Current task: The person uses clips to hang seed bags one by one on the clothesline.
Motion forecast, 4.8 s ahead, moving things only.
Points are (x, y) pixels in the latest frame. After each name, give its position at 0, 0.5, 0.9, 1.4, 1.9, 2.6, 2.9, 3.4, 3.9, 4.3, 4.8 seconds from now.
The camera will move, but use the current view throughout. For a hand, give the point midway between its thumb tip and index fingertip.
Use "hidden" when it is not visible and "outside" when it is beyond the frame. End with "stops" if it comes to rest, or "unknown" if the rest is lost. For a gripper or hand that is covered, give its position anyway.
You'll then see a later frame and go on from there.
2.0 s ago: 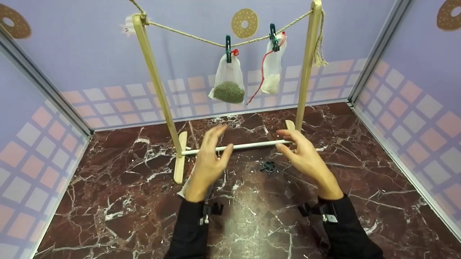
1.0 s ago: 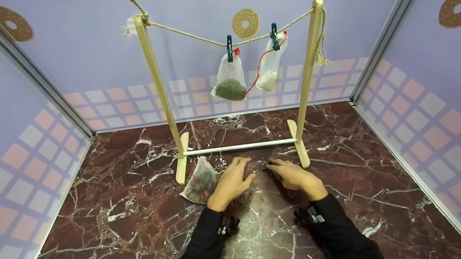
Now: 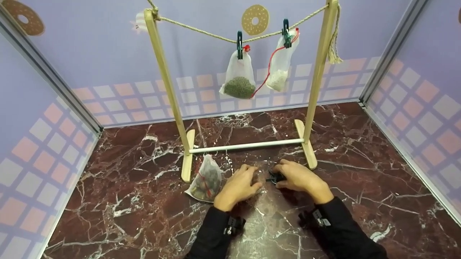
dark green clip: (274, 176) (270, 173) (268, 174) (266, 175) (266, 174) (264, 173) (264, 171) (263, 170) stops
left hand: (257, 172) (257, 171) (259, 172) (259, 172) (259, 171) (258, 169) (258, 167) (258, 166) (257, 165) (258, 164) (255, 162)
right hand: (272, 176) (268, 171) (266, 173) (265, 172) (264, 173) (263, 171) (264, 169) (265, 168) (263, 167) stops

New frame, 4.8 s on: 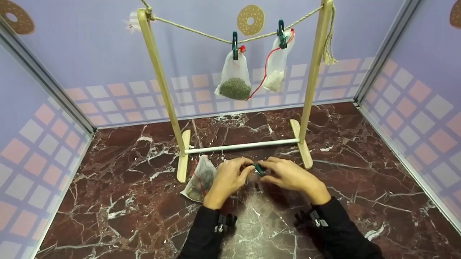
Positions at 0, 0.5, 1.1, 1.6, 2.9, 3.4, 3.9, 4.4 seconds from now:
dark green clip: (258, 168) (256, 168) (235, 158) (201, 153) (190, 159) stops
left hand: (251, 163) (249, 162) (225, 154) (190, 150) (179, 157) (181, 157) stops
right hand: (257, 168) (256, 168) (256, 167) (251, 169) (208, 164) (205, 169) (208, 172) (210, 172)

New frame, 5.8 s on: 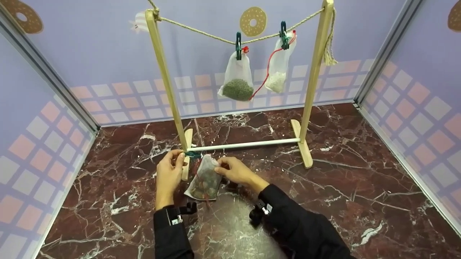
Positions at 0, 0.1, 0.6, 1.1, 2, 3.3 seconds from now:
dark green clip: (193, 155) (193, 153) (189, 150) (190, 147) (182, 85) (173, 29)
mesh bag of large dark seeds: (205, 179) (206, 178) (208, 167) (212, 149) (203, 106) (191, 69)
left hand: (181, 150) (181, 150) (178, 146) (180, 142) (171, 81) (165, 20)
right hand: (213, 167) (213, 165) (214, 155) (219, 139) (214, 92) (202, 49)

